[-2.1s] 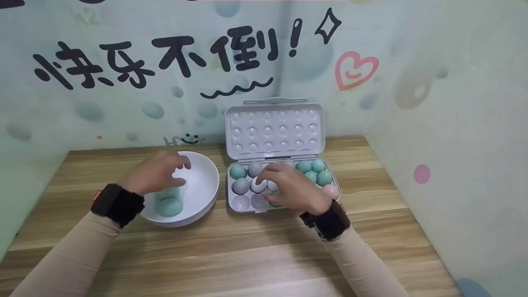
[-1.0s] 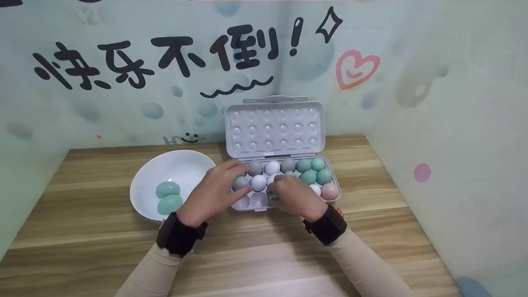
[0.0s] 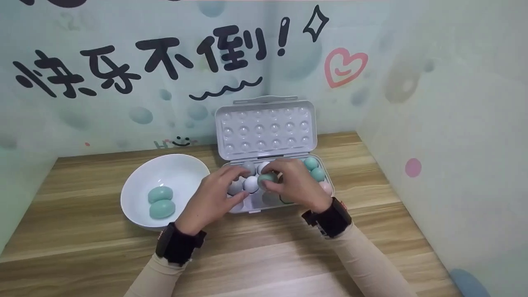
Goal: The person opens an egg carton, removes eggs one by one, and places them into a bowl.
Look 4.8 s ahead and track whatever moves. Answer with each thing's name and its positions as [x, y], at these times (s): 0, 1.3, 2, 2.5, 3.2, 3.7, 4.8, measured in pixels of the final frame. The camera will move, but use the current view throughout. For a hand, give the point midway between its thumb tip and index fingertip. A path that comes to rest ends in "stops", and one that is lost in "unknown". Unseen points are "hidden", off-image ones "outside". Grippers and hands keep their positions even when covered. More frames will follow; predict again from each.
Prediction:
green egg: [267, 180] [250, 182] [225, 176] [188, 167] [176, 183] [180, 190] [181, 195]
left hand: [248, 177] [252, 178] [226, 172] [190, 163] [178, 178] [180, 185] [182, 187]
right hand: [260, 173] [250, 173] [259, 166] [268, 166] stops

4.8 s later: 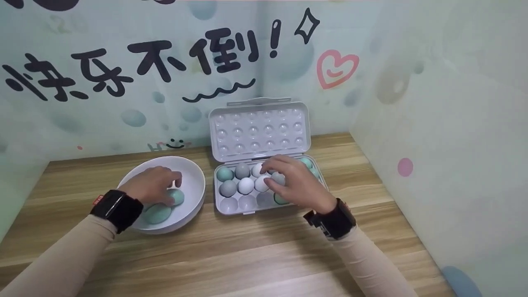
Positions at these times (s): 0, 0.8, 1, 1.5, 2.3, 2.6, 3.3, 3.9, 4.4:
green egg: [280, 198] [280, 198] [280, 198] [280, 196] [280, 196] [279, 188] [262, 183] [258, 187] [254, 186]
left hand: [176, 189] [235, 174] [246, 178] [258, 187] [258, 190] [257, 186] [256, 177] stops
right hand: [263, 171] [278, 180] [280, 183] [276, 189] [277, 191] [273, 184] [259, 175] stops

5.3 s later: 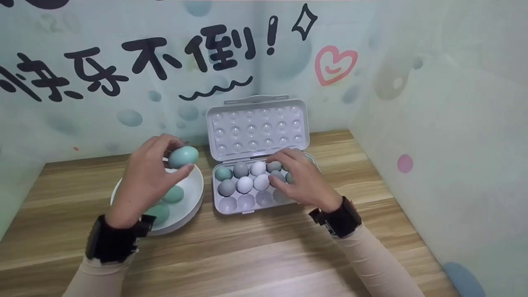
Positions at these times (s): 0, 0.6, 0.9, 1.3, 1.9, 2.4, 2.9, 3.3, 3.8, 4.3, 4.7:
green egg: [183, 157] [162, 169] [166, 178] [168, 182] [168, 189] stops
left hand: [185, 152] [164, 164] [168, 173] [169, 177] [167, 184] [167, 183] [194, 166] [227, 173] [253, 184] [257, 190] [258, 191]
right hand: [267, 164] [267, 164] [267, 164] [268, 165] [267, 166] [269, 168] [281, 178] [286, 180] [288, 181] [293, 188] [293, 188]

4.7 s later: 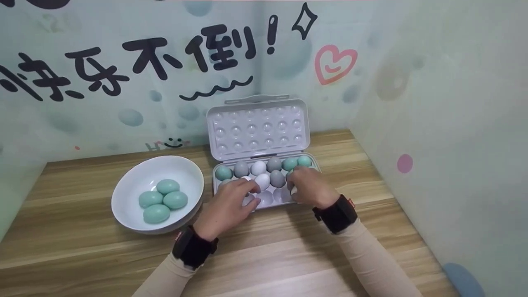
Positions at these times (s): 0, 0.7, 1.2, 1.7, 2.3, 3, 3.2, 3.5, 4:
white egg: [295, 191] [278, 182] [263, 186] [255, 184] [207, 172] [162, 183] [161, 186] [168, 186] [181, 184]
left hand: [259, 191] [261, 181] [263, 182] [258, 179] [210, 166] [166, 177] [165, 180] [169, 181] [181, 179]
right hand: [294, 188] [272, 175] [262, 177] [260, 173] [274, 165] [289, 161] stops

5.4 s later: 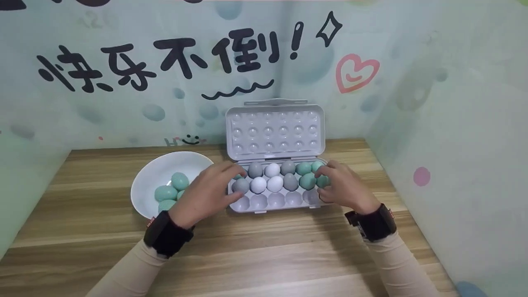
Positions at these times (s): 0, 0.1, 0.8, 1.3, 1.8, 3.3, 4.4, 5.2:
pink egg: [323, 196] [323, 196] [324, 194] [324, 188] [291, 184] [209, 174] [197, 195] [200, 199]
left hand: [243, 180] [248, 183] [258, 192] [258, 192] [261, 185] [213, 169] [199, 186] [208, 179]
right hand: [318, 179] [320, 181] [323, 187] [320, 183] [289, 176] [268, 174] stops

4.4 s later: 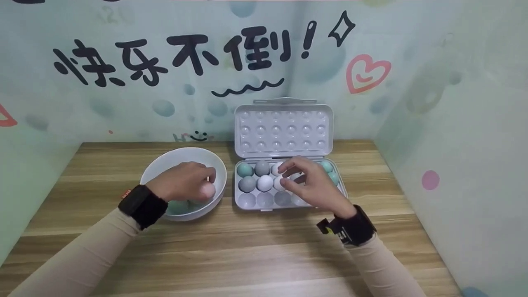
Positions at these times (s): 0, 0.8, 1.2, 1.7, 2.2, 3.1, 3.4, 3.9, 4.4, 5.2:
grey egg: [247, 184] [247, 184] [247, 184] [247, 184] [247, 184] [243, 181] [251, 179] [256, 175] [252, 179] [231, 174]
left hand: [207, 182] [216, 176] [233, 172] [239, 170] [242, 173] [239, 171] [239, 168] [243, 169] [250, 174] [237, 169]
right hand: [278, 172] [278, 173] [278, 174] [269, 176] [248, 179] [240, 179] [249, 175] [256, 169] [254, 173] [256, 169]

